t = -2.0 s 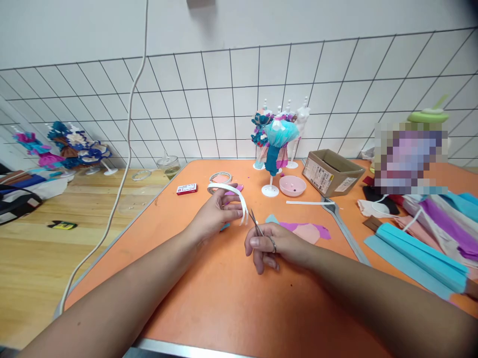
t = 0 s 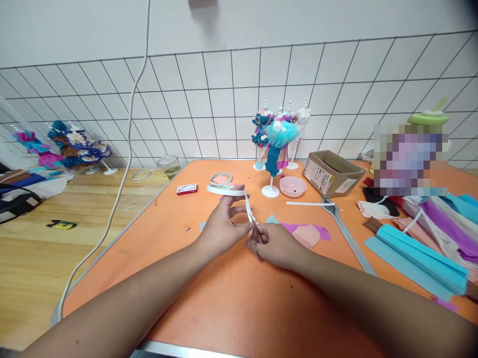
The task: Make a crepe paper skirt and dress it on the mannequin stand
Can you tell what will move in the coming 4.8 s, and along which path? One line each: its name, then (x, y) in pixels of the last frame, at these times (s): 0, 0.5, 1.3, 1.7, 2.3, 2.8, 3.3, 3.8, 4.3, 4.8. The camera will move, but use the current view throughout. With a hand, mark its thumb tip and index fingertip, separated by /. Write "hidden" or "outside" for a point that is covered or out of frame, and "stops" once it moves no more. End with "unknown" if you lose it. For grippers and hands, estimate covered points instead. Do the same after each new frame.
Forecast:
small metal scissors: (255, 230) (256, 231) (256, 233) (256, 233) (259, 234) (259, 234) (258, 234) (259, 236) (260, 248) (271, 212)
left hand: (254, 225)/(248, 188) (253, 228)/(249, 186) (253, 229)/(248, 186) (251, 227)/(249, 187) (250, 228)/(250, 187) (253, 220)/(249, 190) (251, 218)/(239, 181) (250, 215)/(234, 179) (245, 208)/(237, 179) (243, 209)/(243, 190)
right hand: (250, 244)/(257, 249) (249, 242)/(258, 248) (246, 244)/(252, 250) (246, 243)/(255, 251) (248, 247)/(255, 249) (247, 244)/(253, 247) (244, 245)/(251, 248) (246, 248)/(253, 246) (248, 260)/(254, 261) (253, 222)/(253, 217)

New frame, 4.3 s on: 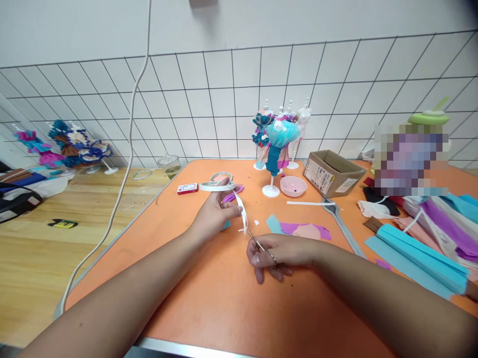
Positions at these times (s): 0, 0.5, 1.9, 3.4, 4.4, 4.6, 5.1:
white double-sided tape roll: (217, 187) (221, 189) (219, 191) (222, 194) stops
small metal scissors: (261, 247) (271, 211) (261, 229) (257, 235) stops
left hand: (246, 207)/(238, 178) (243, 208)/(244, 189) (247, 216)/(245, 187) (252, 224)/(237, 176) stops
right hand: (249, 259)/(254, 259) (254, 221)/(254, 216) (252, 240)/(257, 248) (244, 246)/(255, 252) (243, 244)/(252, 247) stops

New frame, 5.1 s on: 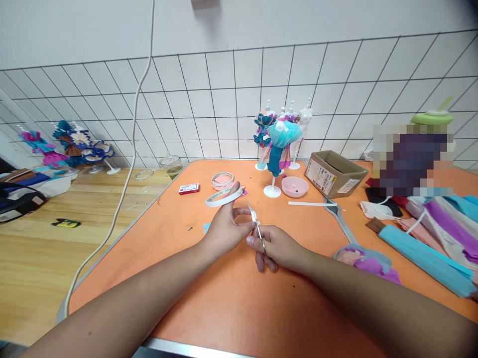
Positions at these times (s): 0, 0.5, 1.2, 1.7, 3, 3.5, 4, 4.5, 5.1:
white double-sided tape roll: (224, 197) (223, 196) (225, 196) (221, 186) (247, 215) (234, 206) (228, 207) stops
small metal scissors: (260, 235) (259, 235) (261, 234) (263, 236) (273, 223) (271, 221) (272, 224) (264, 233) (266, 233)
long white backing strip: (310, 204) (310, 204) (310, 204) (310, 204) (310, 204) (310, 204) (310, 204) (293, 202) (303, 218)
left hand: (255, 223)/(236, 179) (255, 222)/(236, 178) (255, 223)/(237, 177) (251, 221)/(245, 181) (239, 222)/(249, 213) (235, 214)/(243, 211) (270, 248)/(284, 228) (250, 240)/(265, 240) (264, 253)/(273, 239)
right hand: (245, 242)/(255, 248) (245, 245)/(256, 250) (248, 239)/(258, 250) (250, 244)/(260, 251) (270, 238)/(275, 225) (266, 241)/(281, 233) (268, 240)/(272, 236) (296, 212)/(295, 212) (316, 189)/(316, 191)

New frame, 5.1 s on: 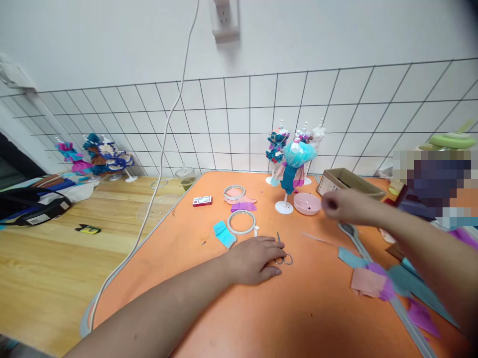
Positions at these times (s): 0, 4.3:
pale pink crepe paper piece: (368, 282) (282, 254)
long white backing strip: (320, 239) (360, 179)
pale teal crepe paper piece: (351, 259) (288, 238)
left hand: (281, 274)/(289, 259) (288, 284)/(294, 244)
right hand: (333, 208)/(333, 210) (349, 210)/(341, 208)

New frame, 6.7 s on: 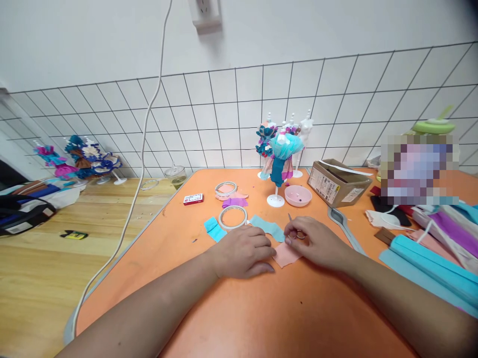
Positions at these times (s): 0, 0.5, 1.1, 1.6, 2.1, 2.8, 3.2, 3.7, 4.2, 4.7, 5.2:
white double-sided tape roll: (233, 217) (233, 217) (236, 217) (238, 214) (260, 209) (260, 220) (258, 217) (262, 220) (225, 191) (247, 215) (241, 224)
pale pink crepe paper piece: (286, 255) (287, 251) (281, 264) (271, 271) (278, 274) stops
short white tape piece: hidden hidden hidden hidden hidden hidden hidden (276, 258) (273, 262) (275, 266) (271, 271)
left hand: (274, 272)/(274, 259) (270, 246)/(272, 250) (227, 225)/(238, 222) (240, 225)/(236, 226) (264, 231)/(273, 211) (276, 237)/(264, 209) (275, 233)/(261, 204) (281, 240)/(268, 211) (236, 204)/(239, 191) (248, 220)/(257, 210) (240, 216)/(242, 202)
right hand: (290, 241)/(289, 238) (291, 254)/(279, 248) (287, 257)/(288, 261) (285, 273)/(280, 275) (283, 237)/(270, 237) (277, 247)/(278, 257) (283, 246)/(279, 253) (288, 251)/(285, 261) (283, 261)/(270, 267) (282, 266)/(268, 235) (278, 279)/(268, 263)

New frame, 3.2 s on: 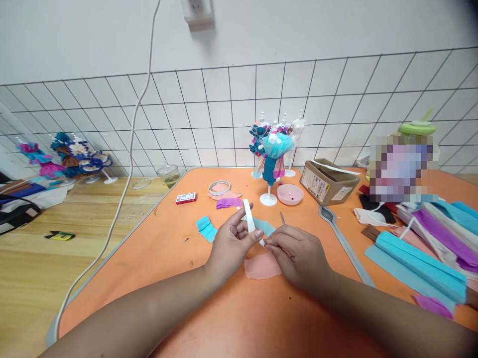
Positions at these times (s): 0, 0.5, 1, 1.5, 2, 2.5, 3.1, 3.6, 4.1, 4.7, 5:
white double-sided tape roll: (249, 216) (252, 218) (217, 190) (239, 213) (234, 223) hidden hidden (213, 226) stops
pale pink crepe paper piece: (263, 266) (263, 266) (263, 266) (263, 266) (263, 266) (263, 266) (263, 266) (269, 261) (271, 259) (265, 261) (269, 260)
short white tape piece: hidden (266, 255) (263, 259) (264, 263) (262, 269) (261, 271) (263, 261) (265, 249) (265, 254) (261, 258) (261, 255)
left hand: (265, 230)/(253, 203) (270, 238)/(259, 210) (227, 203)/(231, 189) (239, 219)/(249, 209) (232, 215)/(235, 201) (233, 215)/(242, 202) (233, 212)/(236, 212) (290, 323)/(284, 274) (287, 308)/(283, 271) (282, 311)/(283, 281) (266, 292)/(268, 269)
right hand: (272, 244)/(269, 251) (278, 248)/(275, 258) (272, 258)/(259, 264) (271, 263)/(259, 233) (267, 277)/(259, 261) (267, 276)/(258, 261) (268, 265)/(269, 251) (267, 250)/(269, 250) stops

